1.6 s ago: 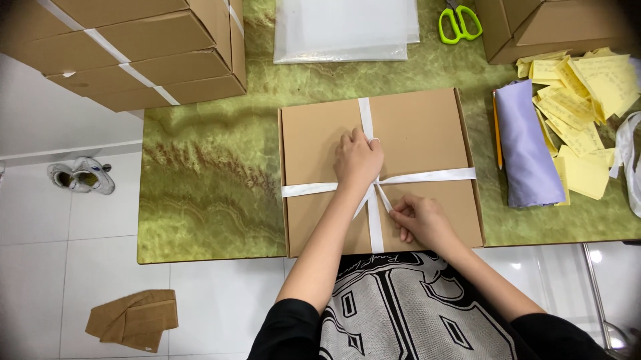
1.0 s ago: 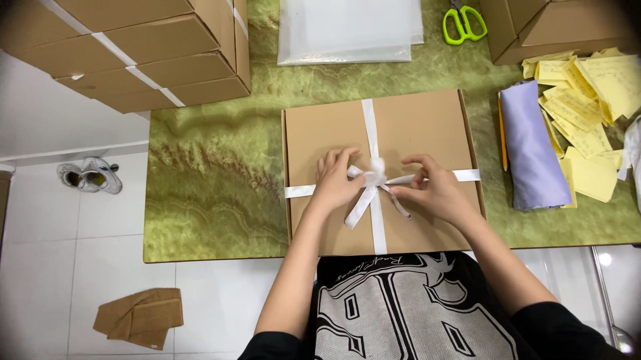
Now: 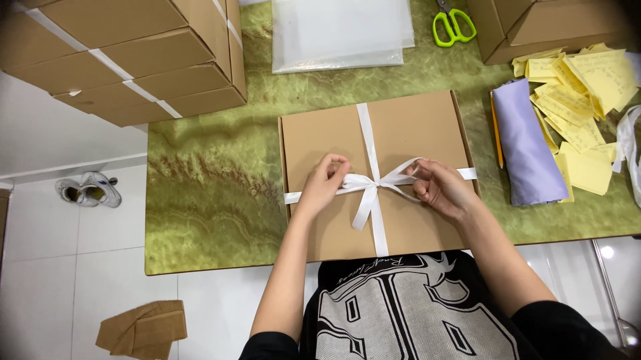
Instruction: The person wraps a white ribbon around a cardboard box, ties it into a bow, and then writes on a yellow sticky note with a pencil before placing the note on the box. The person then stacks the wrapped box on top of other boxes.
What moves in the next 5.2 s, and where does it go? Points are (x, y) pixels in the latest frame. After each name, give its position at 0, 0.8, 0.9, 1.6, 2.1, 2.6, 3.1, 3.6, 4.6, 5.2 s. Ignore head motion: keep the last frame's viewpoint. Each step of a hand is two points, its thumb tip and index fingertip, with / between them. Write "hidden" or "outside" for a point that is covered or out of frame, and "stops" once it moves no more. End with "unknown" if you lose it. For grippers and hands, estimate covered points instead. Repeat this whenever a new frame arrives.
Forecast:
yellow sticky note, folded over: hidden hidden hidden hidden hidden hidden hidden hidden (595, 93) (615, 129)
left hand: (351, 167)/(349, 164) (375, 178)/(378, 175) (398, 180)/(404, 176) (561, 175)/(568, 175) (587, 154)/(594, 153) (573, 121)/(581, 114) (565, 117)/(573, 111) (565, 119)/(573, 114) (569, 123)/(579, 118) (600, 108)/(569, 108)
right hand: (418, 162)/(412, 164) (470, 205)/(467, 198) (496, 209)/(492, 203) (606, 190)/(610, 190) (632, 148)/(624, 146) (620, 104)/(610, 105) (606, 101)/(607, 101) (611, 92)/(612, 92) (628, 88)/(631, 88) outside/(635, 115)

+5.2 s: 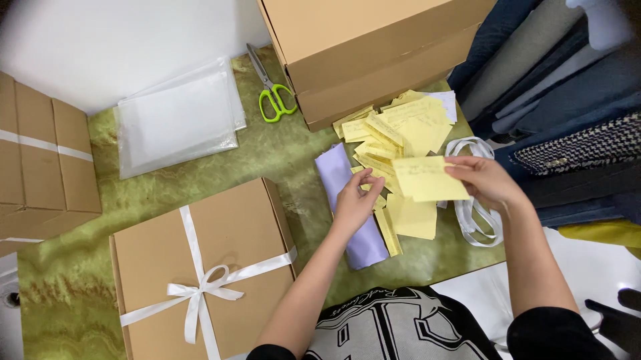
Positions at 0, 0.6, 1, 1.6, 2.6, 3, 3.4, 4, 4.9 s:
yellow sticky note, folded over: (429, 178) (408, 190) (356, 170) (365, 191) (368, 208) stops
yellow sticky note with handwriting: hidden hidden (423, 166) (422, 160) (431, 153) stops
left hand: (382, 179)/(373, 174) (377, 186)/(373, 183) (333, 173)/(332, 172) (339, 182)/(338, 176) (358, 215)/(351, 209) (357, 211)/(353, 197) (355, 205)/(355, 200) (354, 206)/(354, 203) (363, 214)/(358, 200)
right hand: (446, 169)/(444, 160) (423, 173)/(419, 168) (430, 162)/(432, 162) (413, 158)/(416, 141) (379, 199)/(377, 186) (384, 199)/(383, 188) (381, 201)/(377, 192) (384, 183)/(374, 201) (374, 212)/(371, 193)

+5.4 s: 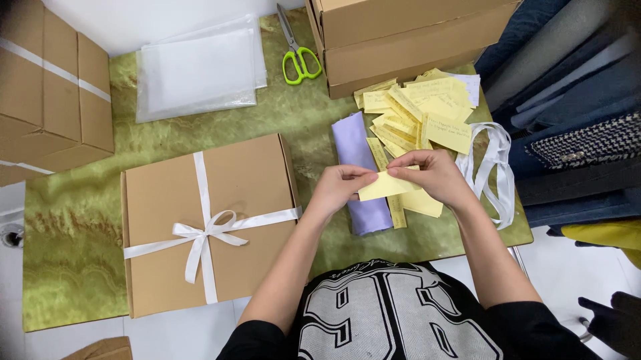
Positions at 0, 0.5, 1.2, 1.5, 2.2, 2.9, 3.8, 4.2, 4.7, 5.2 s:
yellow sticky note, folded over: (388, 184) (372, 192) (260, 232) (218, 246) (201, 239) (230, 186) (234, 169) stops
orange pencil with pink eraser: hidden hidden (334, 163) (334, 163) (334, 163) (339, 157) (268, 142) (256, 151) (253, 163) (252, 165)
left hand: (376, 177)/(373, 172) (361, 187)/(358, 179) (246, 224)/(249, 215) (201, 236)/(205, 229) (169, 233)/(174, 229) (213, 188)/(213, 184) (220, 171)/(215, 174) (219, 173)/(208, 161) stops
right hand: (388, 174)/(388, 163) (373, 186)/(373, 174) (255, 223)/(256, 216) (220, 236)/(226, 232) (228, 216)/(232, 216) (344, 191)/(356, 188) (236, 163)/(239, 161) (224, 163)/(227, 158) (228, 175)/(225, 172) (228, 174)/(224, 172)

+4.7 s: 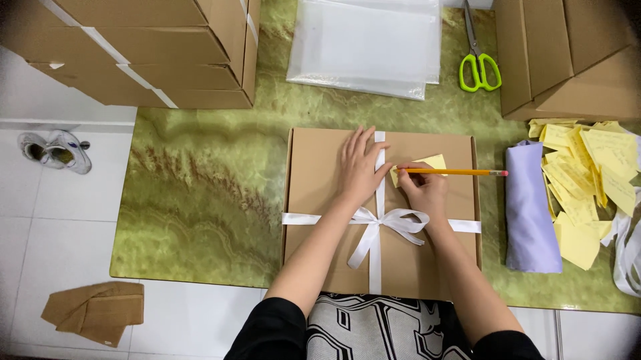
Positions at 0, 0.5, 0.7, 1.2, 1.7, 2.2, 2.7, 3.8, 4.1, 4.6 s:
orange pencil with pink eraser: (451, 171) (447, 172) (449, 172) (451, 170) (453, 167) (457, 167) (469, 163) (461, 170) stops
right hand: (401, 172)/(400, 168) (400, 170)/(397, 168) (401, 171)/(398, 167) (402, 170)/(399, 168) (405, 170)/(401, 168) (407, 170)/(404, 168) (414, 166)/(411, 164) stops

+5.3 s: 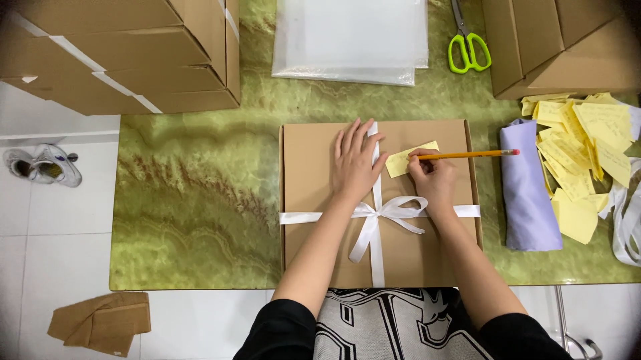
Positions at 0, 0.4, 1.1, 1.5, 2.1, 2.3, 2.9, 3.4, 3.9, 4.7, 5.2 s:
orange pencil with pink eraser: (463, 155) (464, 157) (463, 158) (468, 155) (474, 150) (474, 150) (477, 148) (479, 150) (477, 157) (480, 156) (475, 157)
right hand: (413, 158)/(411, 156) (414, 157)/(411, 155) (415, 156)/(413, 153) (418, 152)/(415, 149) (418, 155)/(416, 151) (419, 155)/(417, 152) (423, 153)/(420, 150) (426, 151)/(423, 149) stops

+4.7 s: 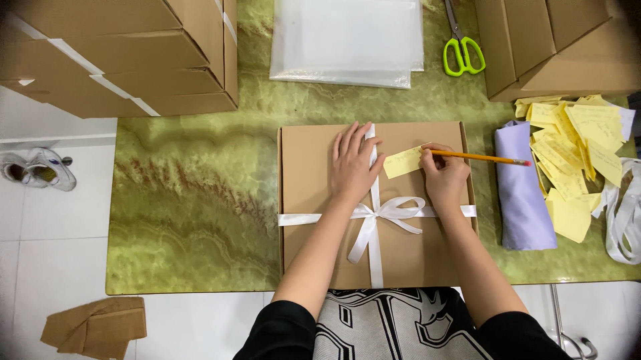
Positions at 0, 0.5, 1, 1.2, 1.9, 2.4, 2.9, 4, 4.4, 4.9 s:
orange pencil with pink eraser: (476, 157) (470, 158) (443, 162) (443, 158) (447, 159) (467, 149) (450, 164) stops
right hand: (427, 152)/(424, 149) (424, 151)/(422, 149) (394, 167)/(392, 164) (394, 168)/(392, 165) (398, 165)/(395, 163) (411, 157)/(405, 155) (399, 166)/(397, 160) stops

